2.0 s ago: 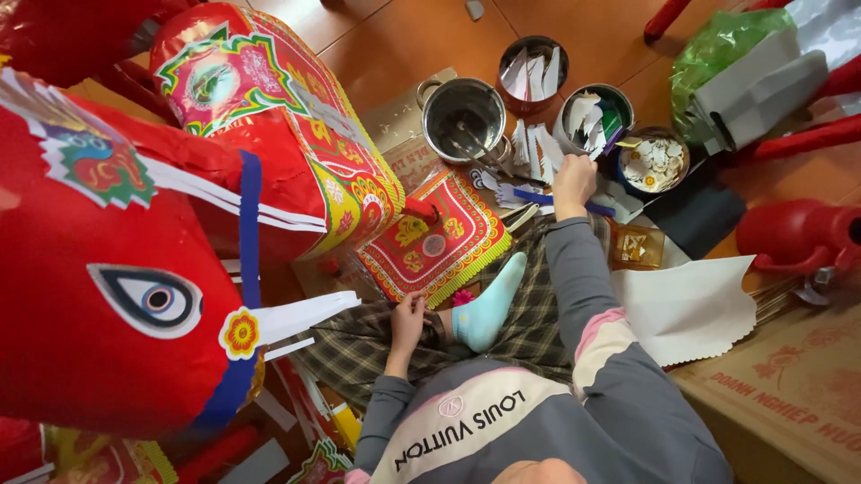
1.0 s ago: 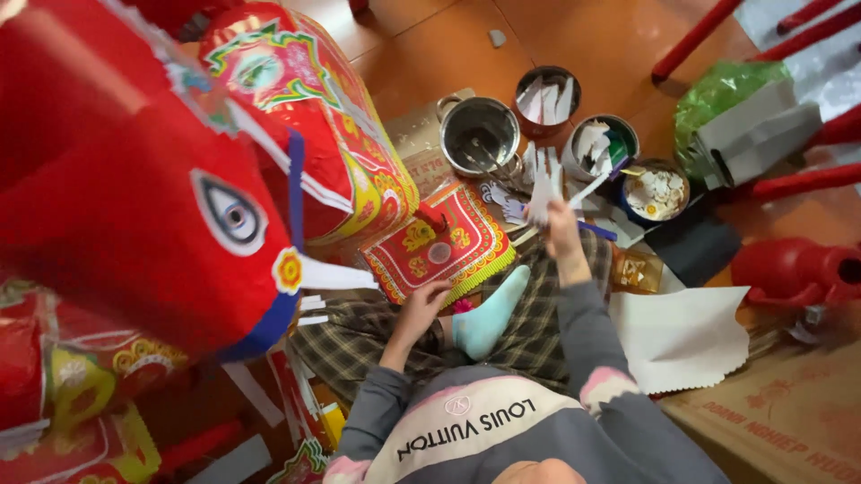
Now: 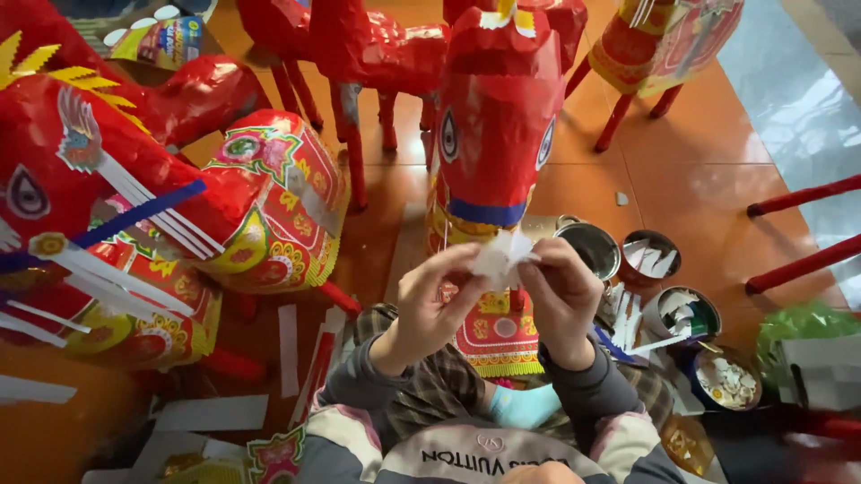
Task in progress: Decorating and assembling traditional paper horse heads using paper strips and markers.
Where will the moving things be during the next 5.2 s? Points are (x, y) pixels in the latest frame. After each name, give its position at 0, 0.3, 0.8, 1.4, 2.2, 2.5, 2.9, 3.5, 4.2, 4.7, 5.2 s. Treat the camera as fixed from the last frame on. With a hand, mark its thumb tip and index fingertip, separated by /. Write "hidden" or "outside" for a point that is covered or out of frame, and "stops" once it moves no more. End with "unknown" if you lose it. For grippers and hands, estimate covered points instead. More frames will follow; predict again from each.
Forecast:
white jagged paper cutout: (503, 259) (502, 174) (498, 144) (496, 144) (485, 154) stops
left hand: (488, 276)/(480, 248) (470, 181)/(486, 146) (474, 156)/(492, 127) (470, 150)/(479, 121) (446, 258)/(467, 198) (435, 263)/(457, 209) (438, 267)/(451, 205) (394, 277)/(387, 252) (420, 281)/(422, 284) (408, 258)/(402, 237) (420, 255)/(409, 191)
right hand: (519, 262)/(531, 259) (521, 178)/(538, 155) (524, 159)/(511, 129) (520, 160)/(522, 133) (540, 182)/(561, 113) (529, 215)/(503, 126) (563, 256)/(522, 158) (578, 308)/(581, 308) (584, 328)/(593, 324) (586, 318)/(586, 323) (584, 278)/(588, 261)

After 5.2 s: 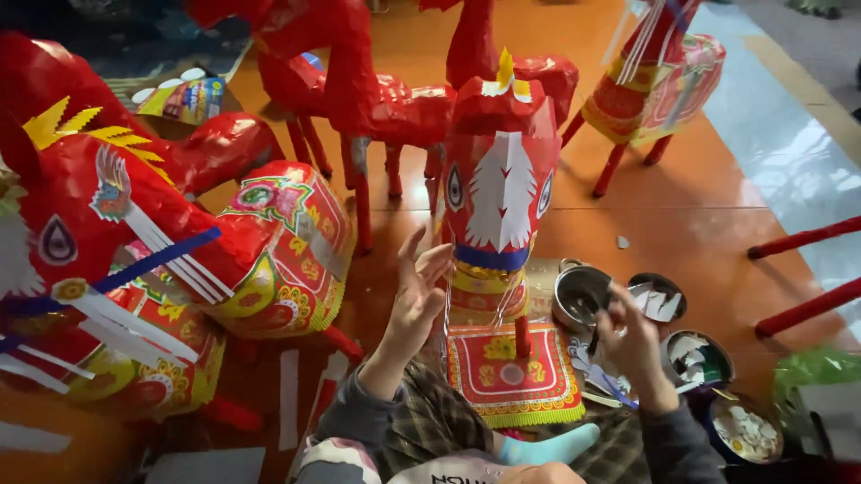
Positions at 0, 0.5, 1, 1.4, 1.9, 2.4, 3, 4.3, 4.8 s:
black pen-like craft knife: (622, 298) (705, 92) (633, 57) (631, 51) (603, 62) (654, 37) (445, 43) (610, 59) (649, 114)
left hand: (439, 295)/(426, 233) (459, 275)/(446, 206) (465, 261)/(451, 195) (469, 265)/(454, 206) (466, 268)/(456, 210) (468, 258)/(454, 202) (467, 263)/(448, 200) (467, 256)/(451, 201) (478, 254)/(456, 195)
right hand: (598, 319)/(602, 302) (649, 95)/(618, 101) (580, 70)/(593, 81) (576, 65)/(591, 79) (551, 92)/(567, 97) (597, 57)/(596, 74) (436, 87)/(465, 90) (584, 56)/(589, 71) (608, 105)/(617, 127)

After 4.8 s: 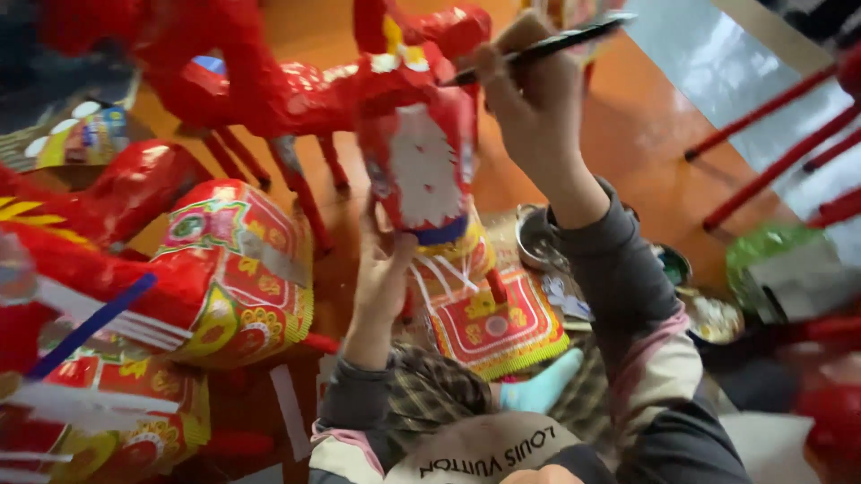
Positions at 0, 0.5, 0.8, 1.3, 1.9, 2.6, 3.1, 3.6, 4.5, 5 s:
black pen-like craft knife: (538, 50) (548, 290) (550, 329) stops
red paper triangle with white back: hidden hidden hidden hidden hidden (618, 209) (496, 337) (492, 341) (506, 355) (508, 327)
left hand: (407, 237)/(376, 179) (442, 313)/(425, 273) (473, 348)/(467, 330) (510, 334)/(505, 349) (527, 321)/(517, 328) (527, 323)/(518, 330) (491, 332)/(489, 330) (491, 338)/(488, 351) (504, 340)/(497, 331) (504, 333)/(507, 326)
right hand: (490, 52)/(505, 74) (561, 311)/(555, 310) (553, 331)/(550, 324) (573, 298)/(574, 296) (607, 221)/(611, 221) (612, 229)/(627, 213) (511, 350)/(508, 342) (505, 349)/(509, 353) (581, 315)/(587, 290) (532, 327)/(531, 322)

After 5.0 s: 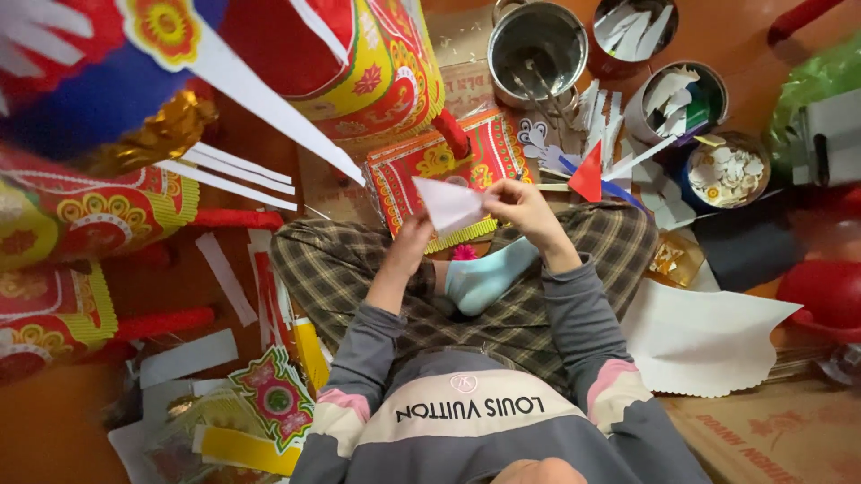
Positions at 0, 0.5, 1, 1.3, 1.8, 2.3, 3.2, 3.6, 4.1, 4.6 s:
red paper triangle with white back: (449, 206) (455, 198) (453, 206) (452, 242) (449, 245) (448, 251) (463, 240) (471, 223) (454, 217) (450, 244)
left hand: (443, 213)/(450, 203) (460, 208)/(455, 212) (454, 210)/(451, 208) (445, 228)/(452, 219) (436, 223)/(450, 221) (465, 223)/(469, 221) (466, 213)/(466, 208) (447, 219)/(452, 218) (452, 219)/(453, 207) (459, 228)/(471, 223)
right hand: (479, 208)/(479, 200) (490, 196)/(493, 185) (489, 202)/(490, 195) (490, 214)/(487, 214) (487, 223)/(479, 226) (486, 221)/(471, 228) (471, 199)/(471, 196) (490, 184)/(493, 189) (481, 207)/(479, 199) (483, 224)/(472, 227)

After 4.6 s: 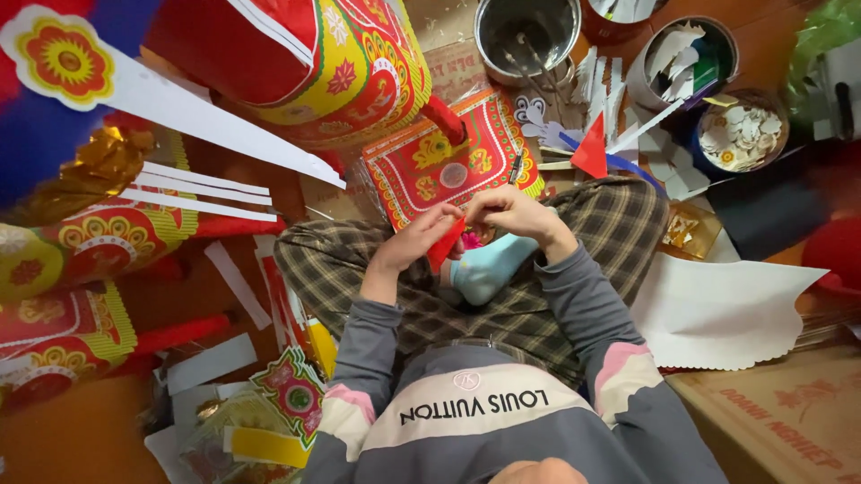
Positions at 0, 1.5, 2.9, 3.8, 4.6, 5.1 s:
red paper triangle with white back: (445, 242) (467, 202) (436, 192) (446, 198) (447, 212) (455, 189)
left hand: (454, 225)/(466, 219) (473, 205)/(475, 198) (425, 192)/(426, 186) (444, 206)/(440, 186) (439, 205)/(451, 203) (446, 197)/(441, 197)
right hand: (479, 219)/(467, 224) (467, 188)/(473, 195) (448, 214)/(441, 185) (456, 201)/(456, 188) (464, 218)/(447, 204) (469, 186)/(474, 183)

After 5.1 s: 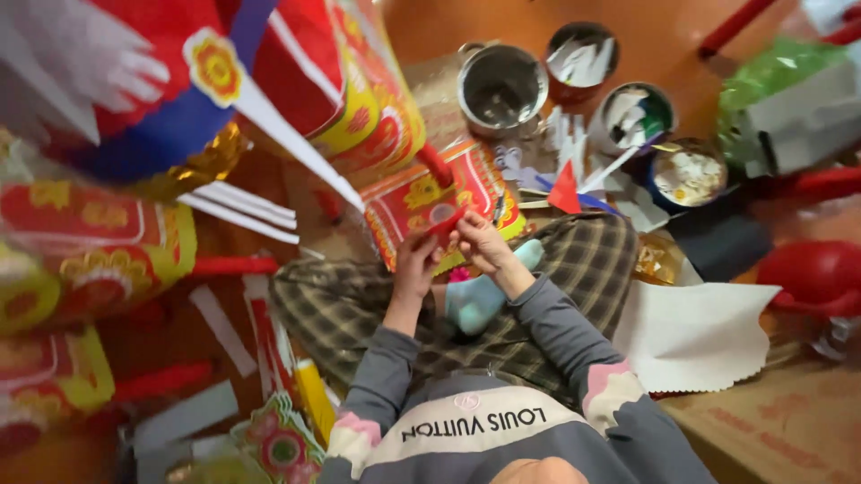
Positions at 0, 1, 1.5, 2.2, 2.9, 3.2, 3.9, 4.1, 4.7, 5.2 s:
red paper triangle with white back: (445, 226) (436, 247) (451, 217) (440, 222) (441, 231) (449, 248) (418, 234) (409, 214) stops
red paper triangle with white back: hidden hidden hidden (479, 222) (479, 222) (479, 222) (479, 222) (479, 222) (480, 227) (473, 254)
small cream stapler: hidden hidden hidden hidden (466, 225) (462, 249) (470, 211) (508, 205) hidden hidden
left hand: (438, 233)/(433, 233) (437, 242)/(430, 229) (446, 246)/(434, 221) (429, 235)/(429, 237) (430, 235)/(430, 236) (443, 243)/(444, 240) (425, 234)/(419, 232) (443, 239)/(429, 220) (481, 232)/(476, 214) (479, 259)/(472, 218)
right hand: (458, 224)/(462, 220) (435, 254)/(438, 249) (442, 240)/(448, 229) (496, 200)/(493, 193) (461, 221)/(461, 223) (457, 250)/(460, 243) (466, 212)/(466, 204) (517, 182)/(501, 177) (495, 203)/(497, 196) (481, 219)/(484, 211)

